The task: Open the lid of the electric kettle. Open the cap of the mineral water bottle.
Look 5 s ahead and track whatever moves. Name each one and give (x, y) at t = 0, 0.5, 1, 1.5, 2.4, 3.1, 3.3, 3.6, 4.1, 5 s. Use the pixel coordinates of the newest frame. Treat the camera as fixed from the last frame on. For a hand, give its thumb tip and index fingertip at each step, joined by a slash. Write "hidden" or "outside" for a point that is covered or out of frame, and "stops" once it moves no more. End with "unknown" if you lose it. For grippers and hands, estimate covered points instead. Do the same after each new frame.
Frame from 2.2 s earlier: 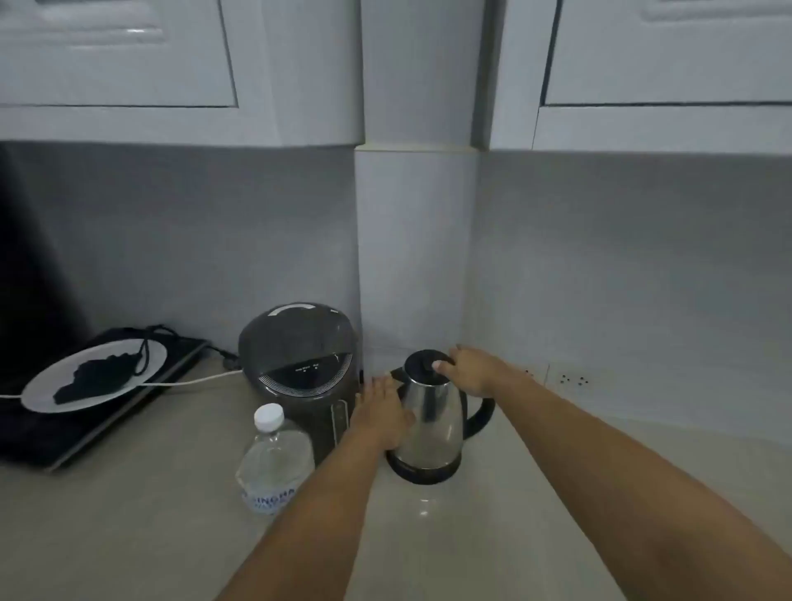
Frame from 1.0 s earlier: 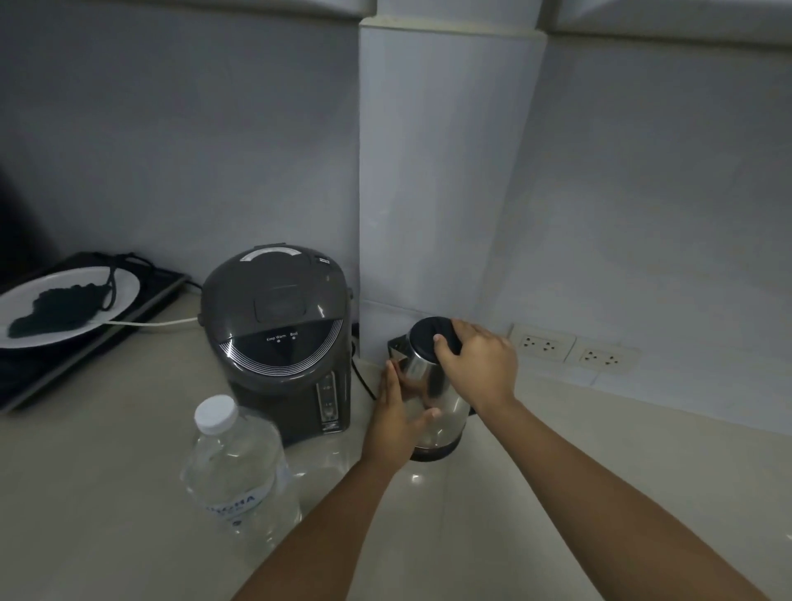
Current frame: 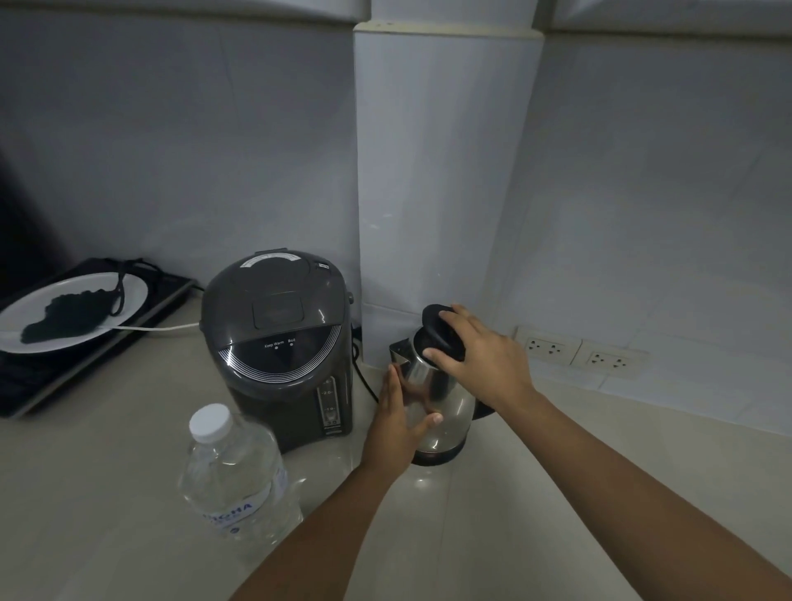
stainless steel electric kettle with black hinged lid: (434, 395) (436, 394) (439, 394) (440, 395) (444, 395) (413, 532) (407, 557) (401, 555) (381, 563) (381, 563)
left hand: (443, 414)/(389, 363) (442, 412)/(389, 361) (442, 415)/(389, 361) (450, 411)/(382, 357) (460, 417)/(403, 357) (425, 568)/(361, 464) (421, 599)/(359, 477) outside/(361, 486) (300, 583)/(299, 550) (263, 526)/(225, 467)
right hand: (428, 346)/(444, 307) (471, 316)/(475, 280) (499, 344)/(512, 308) (498, 369)/(557, 340) (468, 391)/(518, 342) (441, 542)/(509, 464) (435, 571)/(505, 490) (431, 568)/(525, 495) outside/(442, 551) (180, 424)/(216, 408)

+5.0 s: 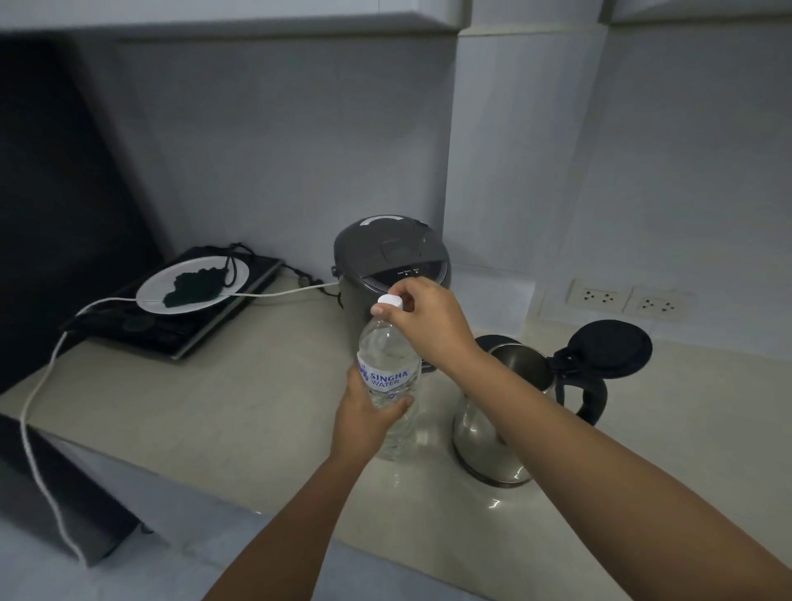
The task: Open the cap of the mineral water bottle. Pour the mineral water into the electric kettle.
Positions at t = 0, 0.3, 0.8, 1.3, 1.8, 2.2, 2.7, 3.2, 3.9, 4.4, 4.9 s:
white bottle cap: (390, 302) (388, 305) (390, 304) (388, 303) (390, 303) (392, 300) (444, 435) (414, 489) stops
left hand: (411, 398)/(375, 362) (412, 401)/(374, 359) (402, 408)/(378, 363) (398, 407)/(376, 367) (397, 407)/(375, 367) (399, 409)/(377, 370) (393, 412)/(380, 372) (393, 407)/(377, 370) (391, 410)/(380, 373) (381, 403)/(373, 364) (382, 400)/(378, 359)
right hand: (374, 305)/(389, 300) (385, 305)/(380, 290) (377, 311)/(387, 297) (378, 306)/(378, 282) (391, 301)/(380, 288) (393, 300)/(380, 281) (443, 439)/(443, 424) (416, 501)/(410, 480) (400, 441)/(423, 403) (367, 424)/(401, 378) (372, 416)/(412, 384)

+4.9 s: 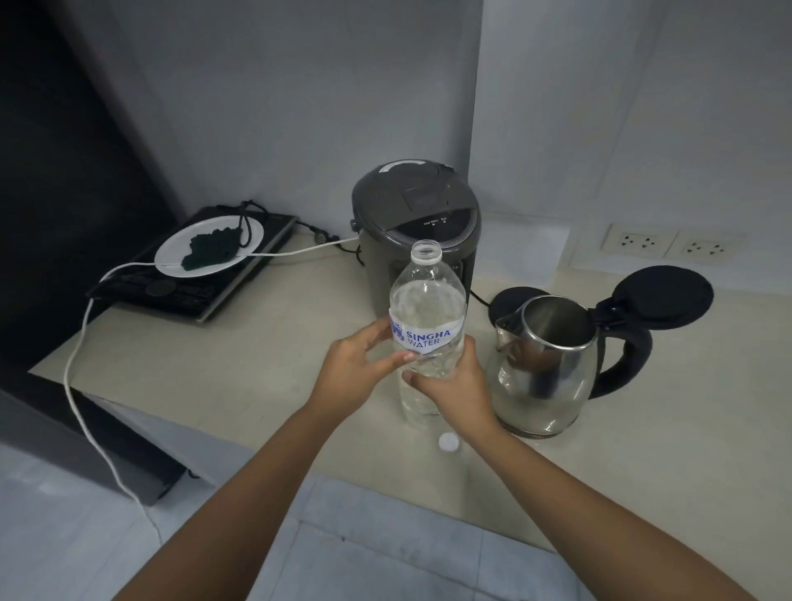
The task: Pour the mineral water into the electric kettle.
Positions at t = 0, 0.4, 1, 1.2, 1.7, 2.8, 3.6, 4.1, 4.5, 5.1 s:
stainless steel electric kettle with black hinged lid: (547, 366) (547, 366) (564, 389) (566, 387) (568, 388) (576, 392) stops
clear plastic Singha water bottle: (428, 338) (508, 374) (674, 463) (688, 469) (719, 475) (748, 472) (759, 463) (763, 457) stops
left hand: (413, 359)/(408, 317) (459, 350)/(434, 307) (571, 384)/(501, 315) (557, 380)/(495, 316) (555, 380)/(495, 317) (558, 382)/(495, 316) (556, 382)/(494, 317) stops
right hand: (403, 375)/(442, 341) (485, 412)/(529, 363) (655, 498)/(701, 458) (670, 499)/(715, 460) (692, 488)/(741, 443) (715, 481)/(761, 428) (729, 474)/(774, 421) (730, 470)/(776, 412) (736, 470)/(776, 413) (737, 468)/(769, 403)

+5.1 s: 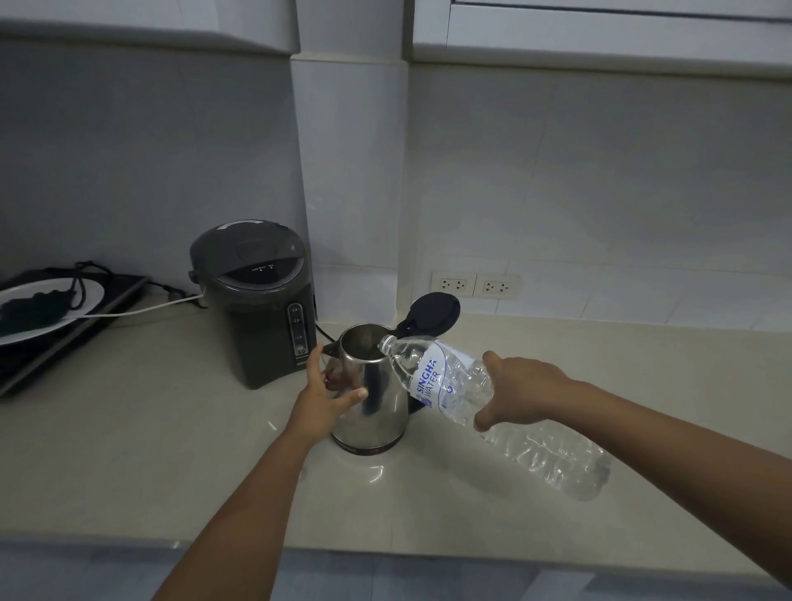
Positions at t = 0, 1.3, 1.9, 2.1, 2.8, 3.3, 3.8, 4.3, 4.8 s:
left hand: (365, 394)/(320, 344) (366, 391)/(334, 360) (366, 392)/(339, 362) (366, 392)/(339, 360) (367, 394)/(340, 362) (366, 395)/(342, 363) (366, 395)/(341, 363) stops

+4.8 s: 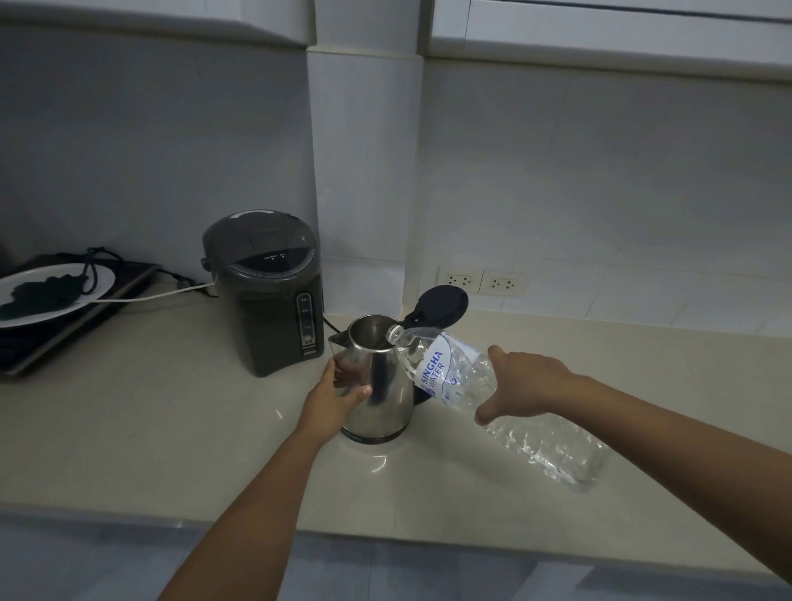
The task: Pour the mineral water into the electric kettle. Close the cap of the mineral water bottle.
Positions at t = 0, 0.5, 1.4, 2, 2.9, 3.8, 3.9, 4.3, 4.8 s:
stainless steel electric kettle with black hinged lid: (376, 380) (377, 379) (370, 365) stops
clear plastic Singha water bottle: (491, 401) (473, 422) (375, 416) (293, 382) (287, 368) stops
white bottle cap: hidden hidden (302, 440) (255, 288) (277, 286) stops
left hand: (371, 388)/(344, 355) (357, 403)/(334, 366) (297, 445)/(304, 435) (261, 290)/(263, 279) (289, 284)/(290, 276) (283, 296)/(302, 276) (289, 295)/(290, 276) (274, 295)/(294, 282) (278, 297)/(283, 284)
right hand: (475, 419)/(497, 370) (456, 440)/(488, 403) (360, 446)/(395, 413) (274, 414)/(314, 383) (265, 403)/(304, 366) stops

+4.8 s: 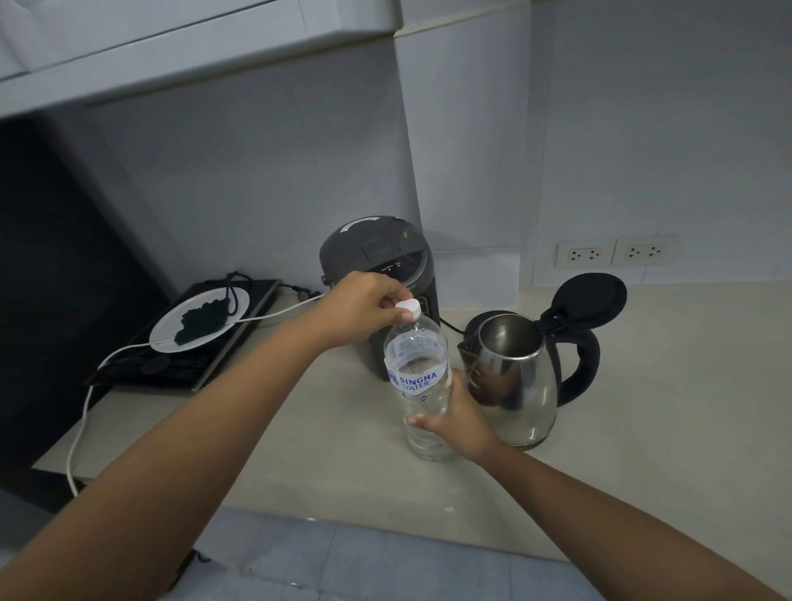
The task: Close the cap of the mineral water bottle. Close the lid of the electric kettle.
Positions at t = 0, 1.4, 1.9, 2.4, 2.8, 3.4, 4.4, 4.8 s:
stainless steel electric kettle with black hinged lid: (512, 380) (512, 380) (527, 376) (529, 376) (525, 375) stops
left hand: (410, 316)/(411, 301) (528, 410)/(459, 360) (540, 392)/(451, 348) (541, 392)/(453, 349) (547, 391)/(461, 346) (543, 393)/(462, 348) (544, 393)/(461, 349) (539, 401)/(463, 350)
right hand: (407, 420)/(437, 373) (586, 332)/(622, 299) (575, 322)/(584, 292) (569, 300)/(564, 271) (543, 296)/(532, 283) (513, 315)/(510, 308) (503, 337)/(498, 320) (537, 348)/(549, 298)

